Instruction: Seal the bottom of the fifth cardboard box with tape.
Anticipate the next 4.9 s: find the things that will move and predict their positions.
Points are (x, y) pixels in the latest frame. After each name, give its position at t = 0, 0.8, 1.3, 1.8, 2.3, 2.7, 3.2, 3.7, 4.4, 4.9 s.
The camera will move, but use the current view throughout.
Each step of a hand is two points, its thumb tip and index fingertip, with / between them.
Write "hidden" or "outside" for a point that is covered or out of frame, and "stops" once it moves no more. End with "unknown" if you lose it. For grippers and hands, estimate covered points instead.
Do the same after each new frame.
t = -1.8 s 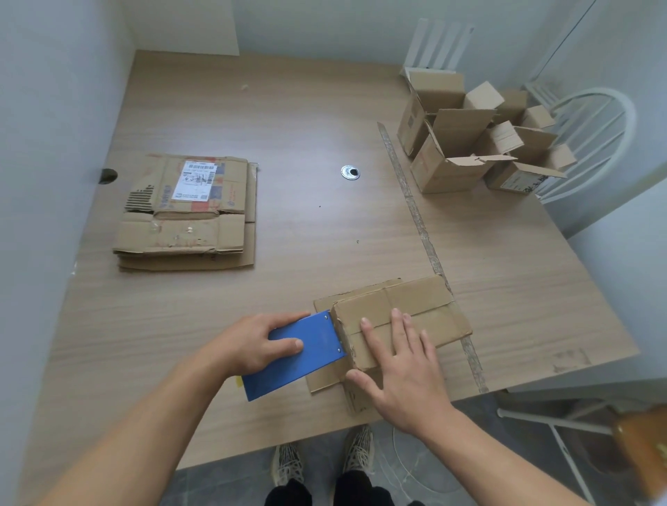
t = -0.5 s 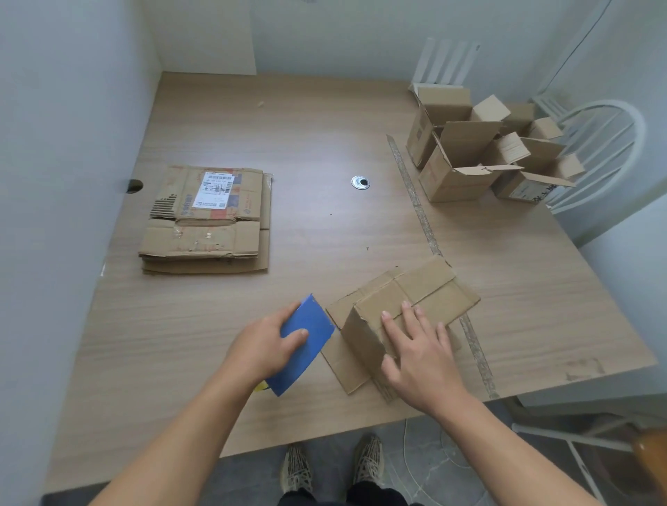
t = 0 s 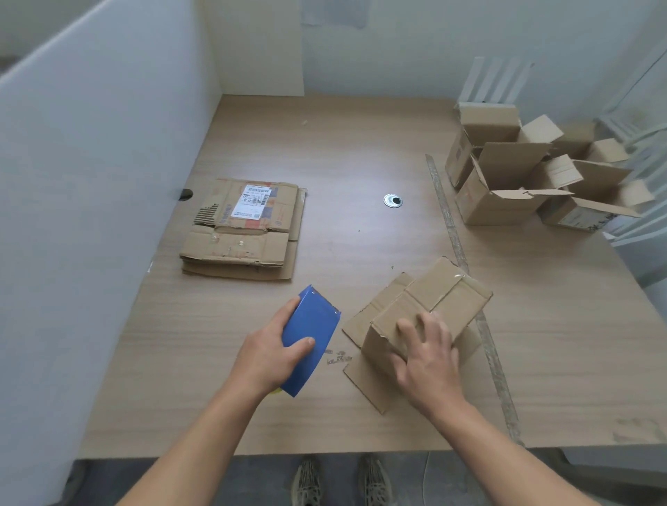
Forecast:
small brown cardboard box: (417, 326) (413, 298) (427, 299) stops
blue tape dispenser with yellow roll: (304, 342) (343, 337) (361, 323) (374, 334) (402, 346) (382, 351) (372, 347) (367, 338) stops
left hand: (307, 336)/(296, 294) (342, 343)/(342, 294) (364, 358)/(392, 322) (375, 371)/(403, 336) (391, 369)/(413, 312) (377, 363)/(406, 312) (379, 346)/(399, 309) (382, 335)/(392, 302) (376, 336)/(394, 307) (377, 336)/(399, 307)
right hand: (390, 356)/(400, 328) (417, 340)/(402, 307) (416, 320)/(398, 293) (413, 320)/(403, 318) (418, 313)/(416, 319) (471, 309)/(475, 320) (458, 325)/(464, 333) (459, 329)/(467, 338) (456, 332)/(462, 329) (446, 336)/(455, 350)

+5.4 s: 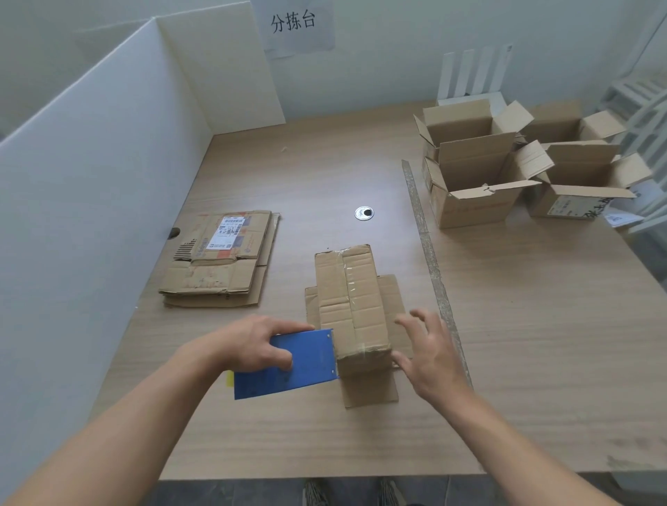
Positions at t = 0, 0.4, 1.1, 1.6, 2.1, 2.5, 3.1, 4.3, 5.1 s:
small brown cardboard box: (353, 316) (352, 313) (349, 312) (350, 311) (352, 309) (352, 309) (355, 312) (357, 310) (360, 330)
blue tape dispenser with yellow roll: (282, 364) (284, 364) (258, 366) (290, 353) (262, 381) (251, 388) (260, 389) stops
left hand: (293, 360)/(320, 329) (295, 360)/(317, 326) (260, 362)/(283, 325) (286, 347)/(299, 309) (277, 399)/(270, 350) (290, 367)/(286, 344) (331, 343)/(326, 329) (326, 338)/(331, 341) (306, 282)/(330, 294)
right hand: (394, 359)/(395, 321) (352, 357)/(347, 335) (360, 346)/(349, 328) (359, 344)/(349, 329) (357, 348)/(352, 319) (391, 336)/(393, 322) (385, 342)/(389, 337) (379, 334)/(388, 337) (383, 283)/(393, 290)

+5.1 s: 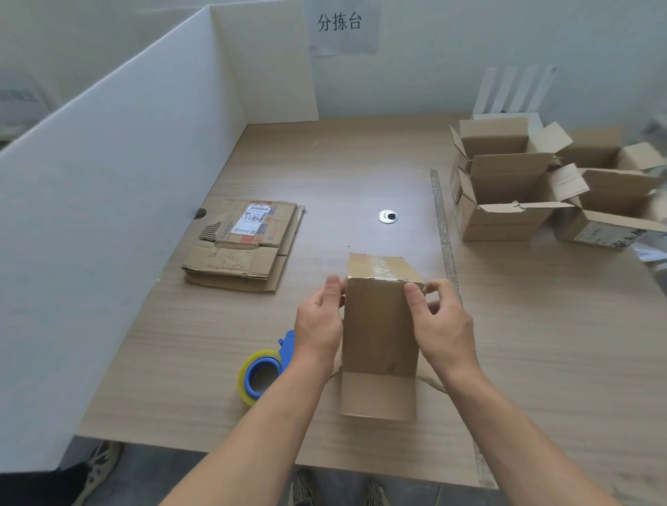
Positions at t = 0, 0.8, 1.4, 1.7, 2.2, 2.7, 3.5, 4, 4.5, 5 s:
small brown cardboard box: (380, 326) (380, 330) (382, 320) (383, 304) (380, 314) (373, 323) (389, 359) (390, 365) (401, 349) (409, 357)
left hand: (335, 272)/(355, 287) (346, 281)/(352, 298) (349, 289)/(348, 277) (351, 308)/(354, 296) (371, 336)/(348, 314) (341, 344)/(334, 322) (373, 390)/(348, 329) (359, 385)/(342, 333) (379, 376)/(353, 330) (370, 356)/(363, 326)
right hand: (410, 283)/(417, 292) (408, 290)/(415, 299) (413, 286)/(410, 302) (418, 314)/(412, 308) (373, 341)/(401, 314) (386, 351)/(404, 322) (386, 327)/(434, 305) (425, 306)/(438, 320) (413, 337)/(434, 338) (428, 356)/(427, 328)

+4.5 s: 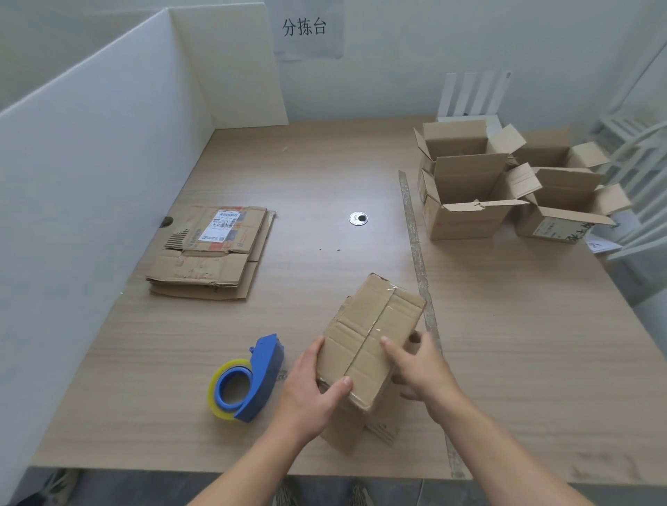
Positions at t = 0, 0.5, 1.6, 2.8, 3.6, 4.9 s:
small brown cardboard box: (370, 349) (378, 357) (384, 346) (350, 307) (344, 296) (355, 296)
blue tape dispenser with yellow roll: (247, 381) (247, 381) (247, 381) (244, 377) (235, 360) (312, 359)
left hand: (349, 378)/(322, 333) (338, 359)/(331, 329) (323, 349)/(318, 330) (269, 415)/(264, 366) (259, 384)/(253, 342) (296, 381)/(327, 326)
right hand: (380, 337)/(402, 336) (395, 355)/(395, 327) (380, 381)/(374, 343) (365, 354)/(336, 320) (344, 345)/(334, 316) (368, 343)/(363, 345)

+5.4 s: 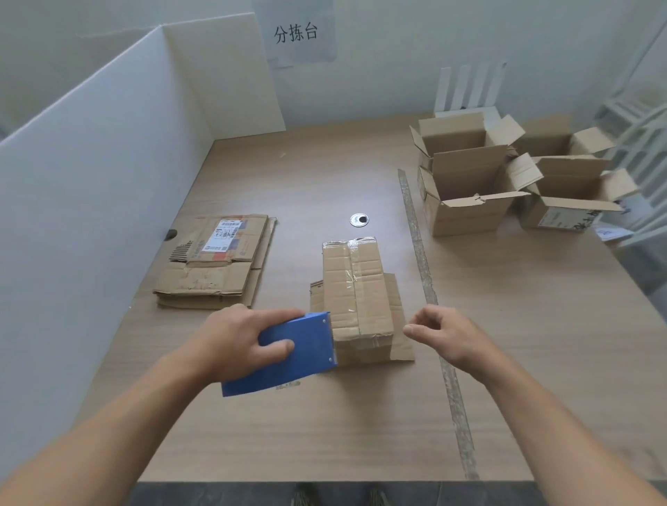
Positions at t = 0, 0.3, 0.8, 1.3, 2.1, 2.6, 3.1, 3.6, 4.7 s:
small brown cardboard box: (357, 299) (357, 299) (357, 299) (357, 299) (351, 293) (348, 291) (348, 290) (349, 289) (346, 316)
blue tape dispenser with yellow roll: (279, 354) (284, 353) (287, 347) (290, 342) (292, 341) (284, 341) (271, 339) (269, 330) (248, 390)
left hand: (287, 341)/(308, 306) (294, 335)/(310, 311) (301, 329)/(317, 314) (305, 329)/(320, 319) (305, 327)/(321, 317) (293, 328)/(313, 315) (282, 325)/(290, 300) (294, 324)/(293, 299) (331, 366)/(328, 340)
right hand: (403, 329)/(410, 335) (397, 328)/(405, 334) (393, 334)/(394, 337) (390, 344)/(394, 352) (385, 342)/(356, 316) (382, 332)/(348, 319) (383, 334)/(348, 319) (371, 334)/(344, 317) (375, 360)/(356, 348)

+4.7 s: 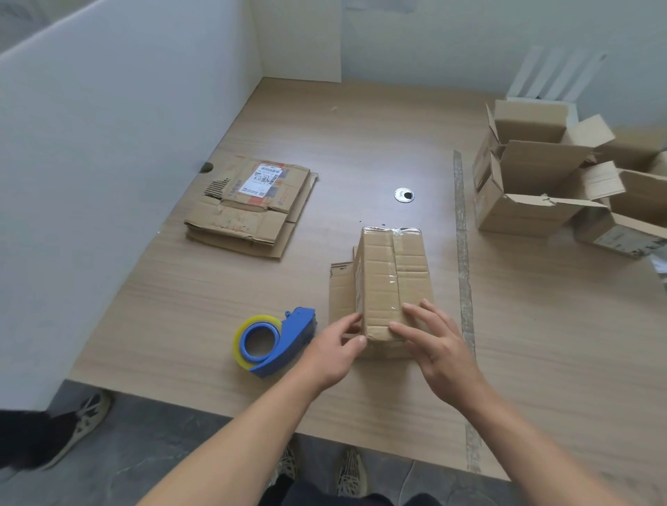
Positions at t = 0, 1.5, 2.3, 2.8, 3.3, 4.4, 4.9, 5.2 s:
small brown cardboard box: (392, 290) (394, 291) (396, 283) (397, 282) (398, 283) (388, 337) stops
left hand: (364, 336)/(363, 310) (355, 325)/(356, 327) (354, 324)/(352, 311) (367, 310)/(366, 321) (351, 302)/(356, 323) (361, 318)/(313, 286) (336, 309)/(325, 307) (359, 318)/(329, 303)
right hand: (409, 340)/(392, 325) (404, 338)/(386, 326) (389, 342)/(398, 304) (394, 317)/(426, 294) (397, 321)/(423, 290) (403, 316)/(442, 309) (428, 314)/(439, 320) (393, 313)/(443, 313)

